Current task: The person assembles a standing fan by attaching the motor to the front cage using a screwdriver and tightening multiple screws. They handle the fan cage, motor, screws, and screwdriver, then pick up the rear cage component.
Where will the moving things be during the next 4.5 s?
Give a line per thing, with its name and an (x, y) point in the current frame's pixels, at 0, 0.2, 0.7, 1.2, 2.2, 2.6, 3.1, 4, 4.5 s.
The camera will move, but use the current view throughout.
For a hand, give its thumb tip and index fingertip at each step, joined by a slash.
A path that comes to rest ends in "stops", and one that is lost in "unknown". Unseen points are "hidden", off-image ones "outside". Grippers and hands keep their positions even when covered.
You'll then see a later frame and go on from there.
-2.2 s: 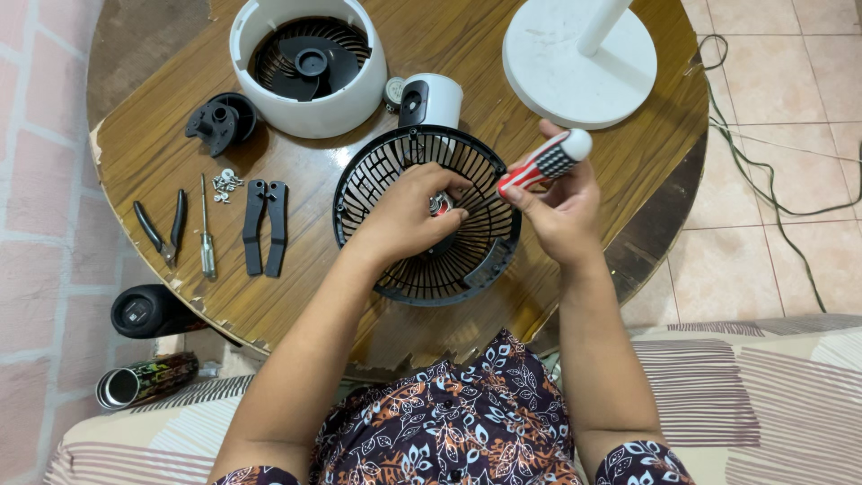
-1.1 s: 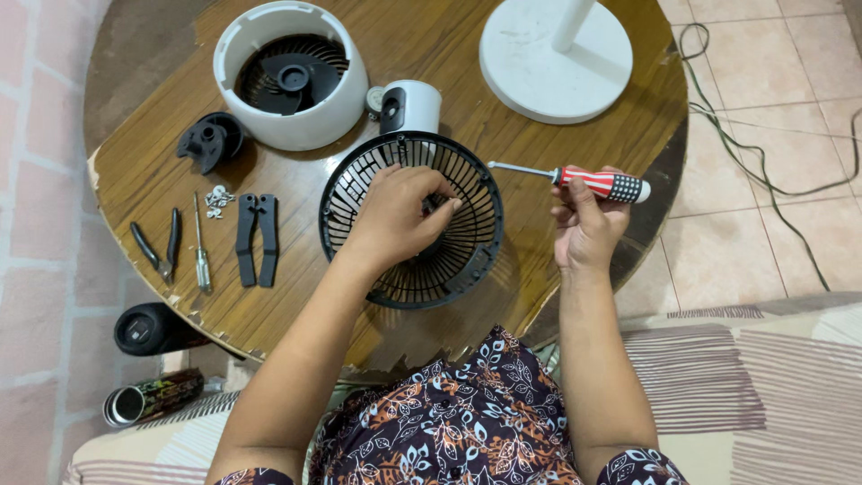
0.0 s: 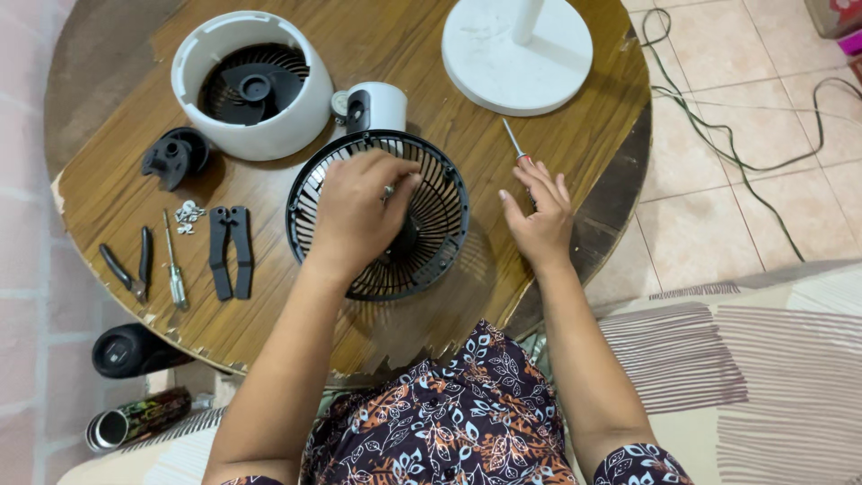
flag-pattern screwdriver: (525, 160) (503, 164) (503, 164) (503, 164) (503, 164) (521, 165) (520, 158) (448, 193) (441, 188)
small silver screw: (388, 193) (291, 193) hidden hidden hidden hidden hidden hidden hidden
left hand: (415, 179)/(412, 173) (313, 171)/(317, 154) (144, 270)/(144, 251) (175, 252)/(172, 244) (374, 191)/(358, 157) (391, 198)/(387, 165) (413, 194)/(400, 166) (407, 193)/(388, 190) (405, 192)/(386, 190)
right hand: (503, 194)/(515, 170) (451, 191)/(453, 164) (248, 313)/(220, 286) (251, 323)/(222, 292) (487, 166)/(492, 146) (516, 185)/(531, 158) (527, 168)/(540, 156) (431, 197)/(452, 158) (422, 193)/(441, 156)

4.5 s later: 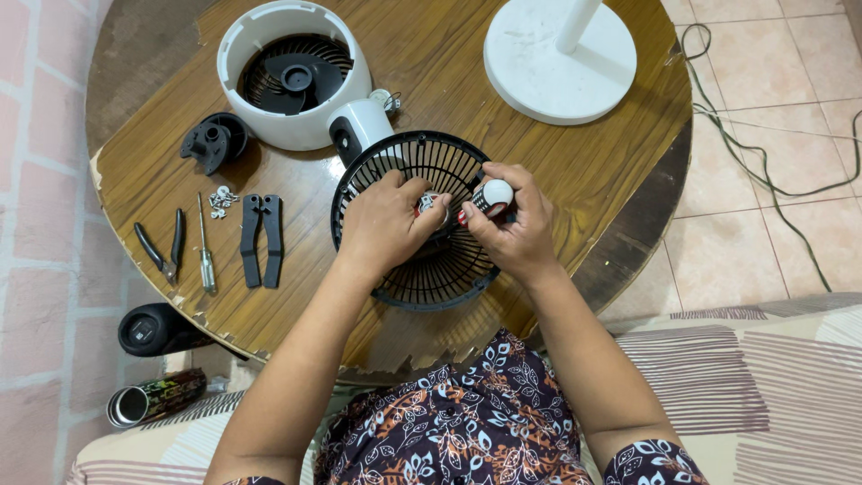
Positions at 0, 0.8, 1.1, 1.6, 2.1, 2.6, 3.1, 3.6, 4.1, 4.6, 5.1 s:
flag-pattern screwdriver: (485, 202) (487, 202) (485, 203) (467, 208) (469, 202) stops
right hand: (465, 205)/(488, 169) (465, 203)/(490, 169) (464, 205)/(488, 171) (436, 226)/(466, 182) (461, 216)/(454, 167) (456, 209)/(455, 162) (465, 200)/(460, 149) (454, 201)/(457, 155) (452, 209)/(460, 166) (457, 203)/(458, 164) (479, 195)/(463, 163)

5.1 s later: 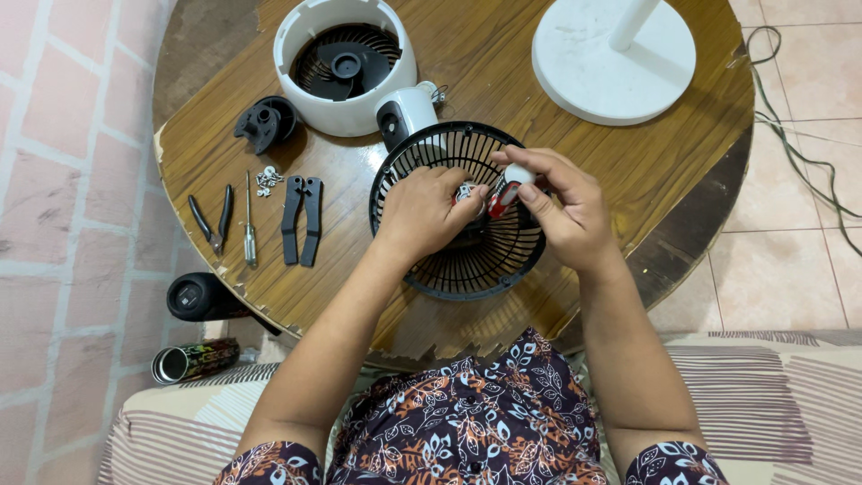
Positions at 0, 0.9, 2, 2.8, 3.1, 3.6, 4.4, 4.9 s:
left hand: (483, 192)/(463, 191) (486, 193)/(462, 193) (484, 194)/(465, 189) (485, 193)/(466, 188) (485, 193)/(471, 187) (487, 193)/(477, 178) stops
right hand: (522, 187)/(508, 153) (504, 198)/(509, 153) (508, 196)/(513, 152) (504, 204)/(518, 150) (504, 202)/(517, 146) (508, 200)/(514, 148) (502, 200)/(514, 145) (501, 203)/(512, 153)

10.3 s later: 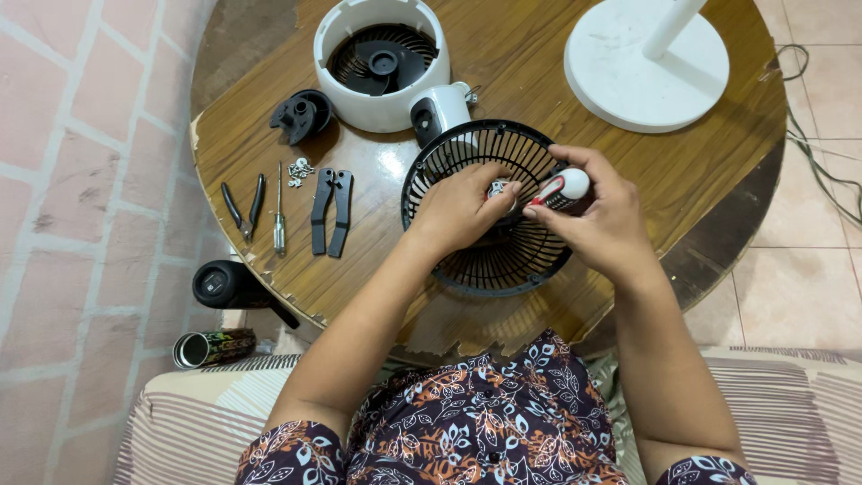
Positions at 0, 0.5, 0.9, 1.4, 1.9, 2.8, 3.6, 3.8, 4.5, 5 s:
flag-pattern screwdriver: (556, 191) (552, 187) (548, 196) (550, 188) (557, 194) (563, 189) (569, 181) (571, 183) (560, 183) (575, 194)
right hand: (531, 210)/(553, 152) (527, 208)/(538, 160) (521, 219)/(534, 179) (533, 212)/(542, 158) (535, 212)/(544, 147) (540, 211)/(552, 153) (551, 203)/(568, 141) (552, 203)/(569, 138) (531, 208)/(554, 148) (553, 211)/(572, 135)

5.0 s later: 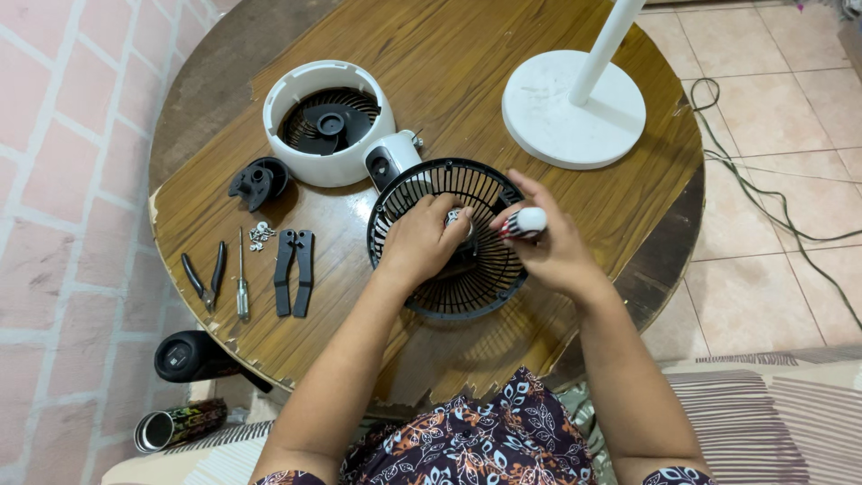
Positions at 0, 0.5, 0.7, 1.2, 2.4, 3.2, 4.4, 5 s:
flag-pattern screwdriver: (520, 225) (594, 204) (600, 218) (549, 217) (555, 205) stops
black fan cage with motor: (448, 240) (449, 237) (448, 239) (448, 238) (449, 240) (453, 238) (454, 216) (461, 219)
left hand: (468, 213)/(456, 210) (464, 211)/(457, 205) (464, 212)/(455, 208) (464, 212)/(455, 209) (457, 262)/(452, 207) (450, 259)/(457, 203) (450, 240)/(429, 177) (453, 249)/(454, 190)
right hand: (503, 242)/(509, 174) (600, 200)/(616, 194) (608, 224)/(619, 212) (550, 238)/(557, 221) (486, 252)/(477, 181) (479, 255)/(470, 188) (478, 223)/(485, 193) (508, 226)/(505, 220)

